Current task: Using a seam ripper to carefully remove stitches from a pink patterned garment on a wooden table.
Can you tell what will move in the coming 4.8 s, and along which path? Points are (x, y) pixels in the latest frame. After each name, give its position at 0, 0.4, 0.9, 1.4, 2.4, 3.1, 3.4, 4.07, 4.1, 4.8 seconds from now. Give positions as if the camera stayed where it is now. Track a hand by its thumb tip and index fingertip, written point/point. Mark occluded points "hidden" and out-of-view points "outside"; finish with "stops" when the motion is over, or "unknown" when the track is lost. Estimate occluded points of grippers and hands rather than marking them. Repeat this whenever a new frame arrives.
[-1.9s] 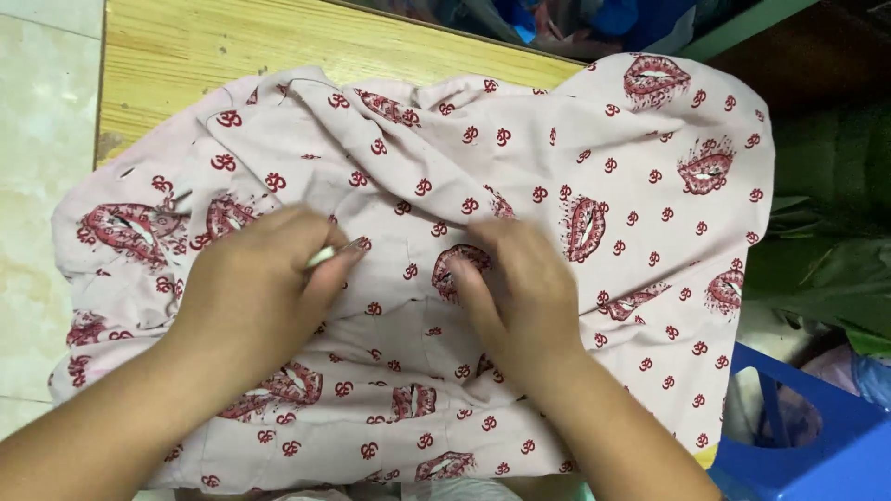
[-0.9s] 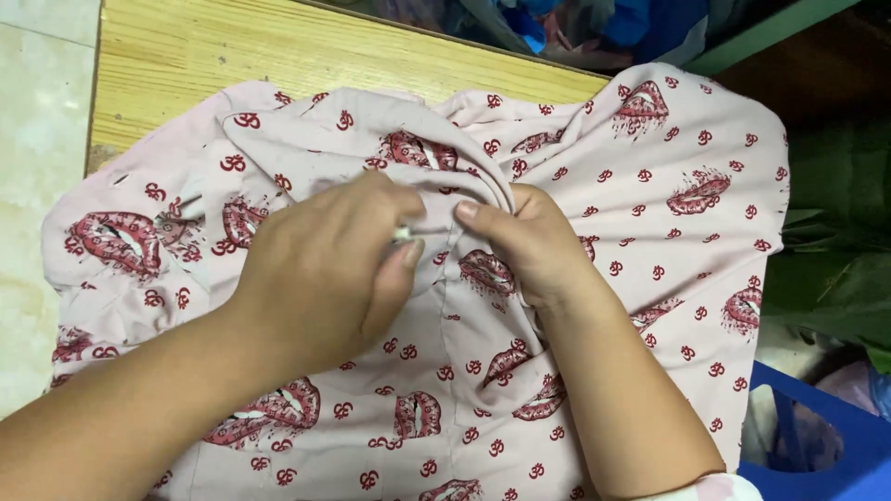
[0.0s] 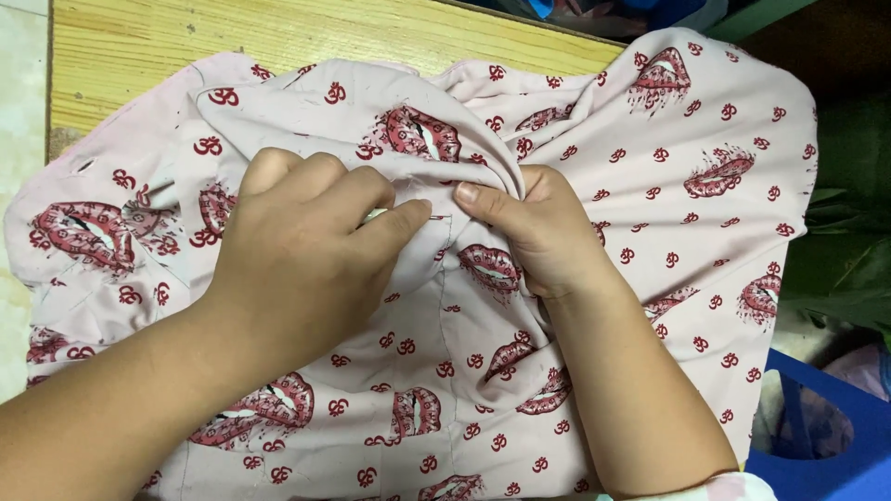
white-handled seam ripper: (379, 214) (381, 215) (430, 217) stops

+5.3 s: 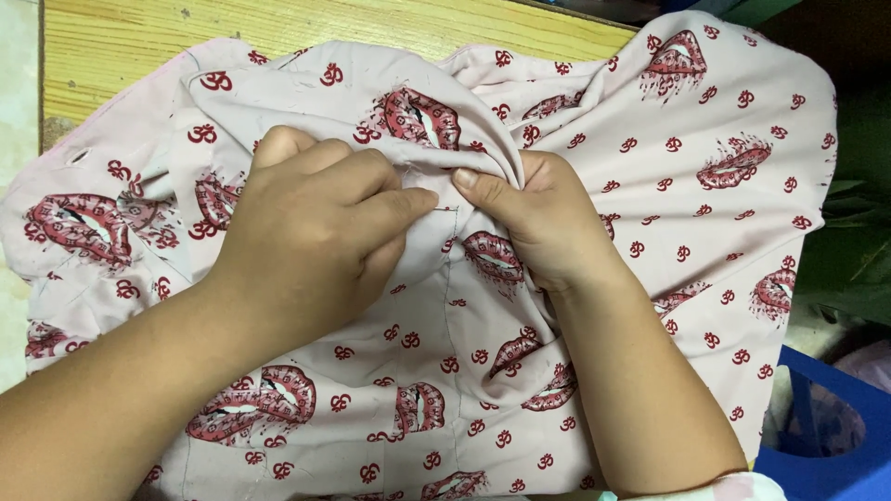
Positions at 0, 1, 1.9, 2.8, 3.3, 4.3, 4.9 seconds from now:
left hand: (393, 199)/(430, 205) (392, 203)/(427, 206) (393, 204)/(433, 215) (406, 204)/(438, 214) (416, 201)/(441, 190) (394, 218)/(422, 220) (398, 213)/(426, 213)
right hand: (456, 180)/(449, 174) (455, 177)/(446, 181) (458, 171)/(466, 194) (459, 169)/(465, 196) (449, 192)/(466, 221) (463, 207)/(482, 225) (462, 206)/(468, 222)

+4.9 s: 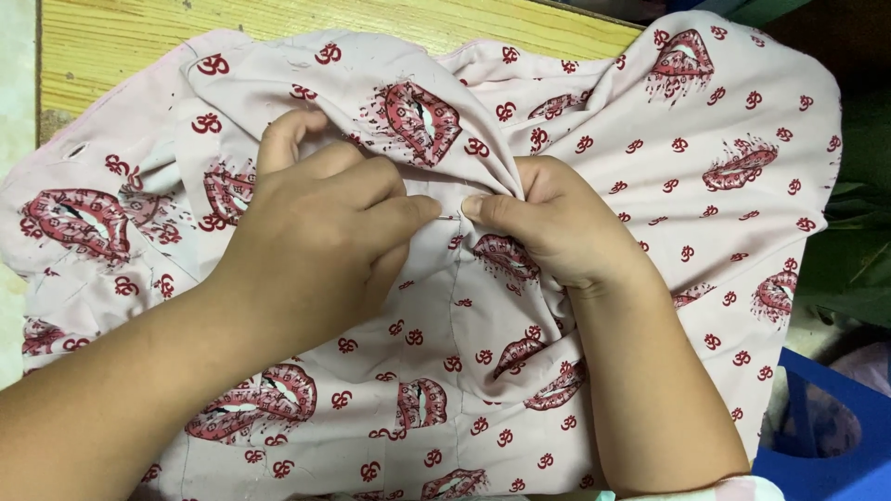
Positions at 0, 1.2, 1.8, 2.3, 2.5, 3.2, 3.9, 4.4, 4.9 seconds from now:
white-handled seam ripper: (441, 217) (370, 176) (365, 170) (372, 200) (372, 180) (385, 212) (425, 197) (442, 213) (439, 209)
left hand: (401, 212)/(431, 211) (408, 180)/(386, 95) (414, 185)/(398, 68) (391, 189)/(415, 164) (398, 181)/(406, 153) (422, 209)/(440, 179) (407, 204)/(399, 204) (403, 217)/(419, 215) (399, 215)/(420, 205)
right hand: (466, 205)/(472, 221) (457, 186)/(514, 189) (467, 227)/(465, 189) (454, 246)/(446, 171) (467, 221)/(454, 182) (476, 196)/(466, 156) (464, 219)/(457, 160) (463, 193)/(457, 152) (458, 193)/(456, 150)

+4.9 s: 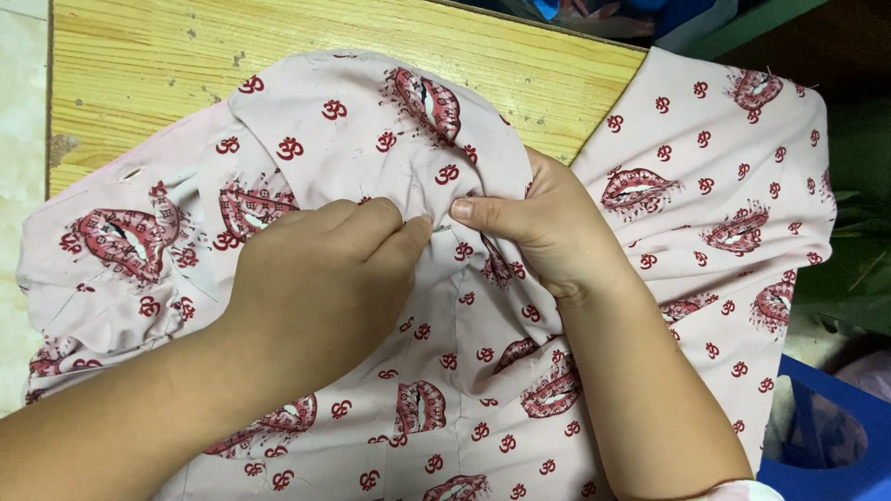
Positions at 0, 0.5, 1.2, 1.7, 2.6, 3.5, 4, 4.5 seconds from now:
white-handled seam ripper: (434, 230) (437, 226) (391, 218) (419, 219) (437, 231) (434, 256) (391, 235) (386, 198)
left hand: (395, 235)/(416, 226) (390, 225)/(410, 237) (418, 230)/(424, 235) (401, 220)/(428, 220) (424, 229)/(425, 222) (431, 240)/(451, 235) (418, 240)/(418, 244) (406, 202)/(424, 170)
right hand: (453, 213)/(451, 172) (450, 213)/(451, 170) (448, 240)/(446, 181) (448, 234)/(439, 185) (460, 213)/(456, 166) (455, 218)/(451, 180) (456, 204)/(449, 160) (431, 275)/(440, 250)

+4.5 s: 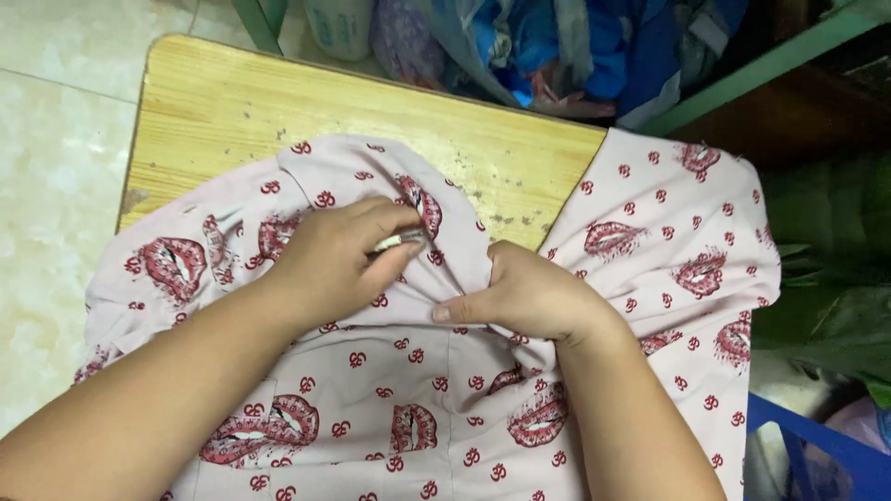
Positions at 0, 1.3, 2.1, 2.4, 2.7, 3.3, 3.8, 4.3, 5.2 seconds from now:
pink garment with red lip pattern: (440, 320) (448, 349) (436, 329) (435, 330) (437, 331) (446, 329) stops
white-handled seam ripper: (393, 241) hidden (421, 262) (422, 252) (429, 263) (457, 278) (450, 277) stops
left hand: (409, 244)/(424, 219) (451, 293)/(474, 289) (428, 256)/(448, 264) (416, 249)/(433, 256) (423, 269)/(437, 265) (418, 288)/(445, 273) (418, 294)/(437, 274) (417, 292)/(434, 273) (419, 283)/(437, 272)
right hand: (428, 304)/(437, 286) (460, 301)/(446, 268) (454, 288)/(448, 260) (457, 269)/(453, 241) (460, 284)/(461, 252) (474, 266)/(464, 226) (467, 265)/(462, 228) stops

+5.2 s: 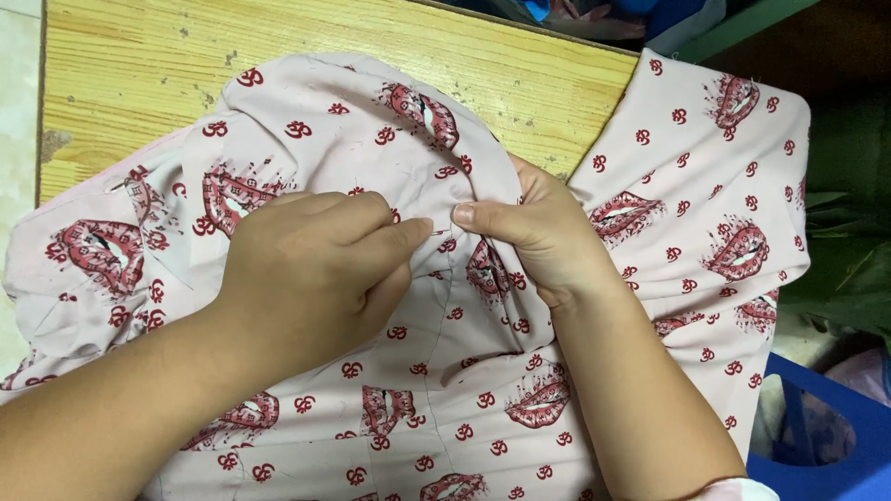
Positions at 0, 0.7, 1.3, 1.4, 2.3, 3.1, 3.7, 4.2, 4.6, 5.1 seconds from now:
white-handled seam ripper: (434, 232) (436, 234) (436, 234) (435, 234) (434, 235) (390, 217) (380, 198) (386, 204) (389, 220) (386, 212)
left hand: (400, 242)/(422, 229) (407, 238)/(424, 232) (400, 242)/(422, 229) (402, 239)/(422, 229) (398, 242)/(423, 235) (427, 223)/(428, 223) (412, 207)/(403, 217) (410, 212)/(400, 219) (416, 233)/(412, 237) (415, 221)/(410, 218)
right hand: (454, 216)/(451, 172) (453, 217)/(450, 169) (452, 219)/(449, 174) (453, 218)/(450, 173) (452, 219)/(451, 175) (447, 215)/(442, 169) (452, 243)/(445, 212) (439, 239)/(421, 220) (477, 229)/(460, 198) (445, 248)/(432, 211)

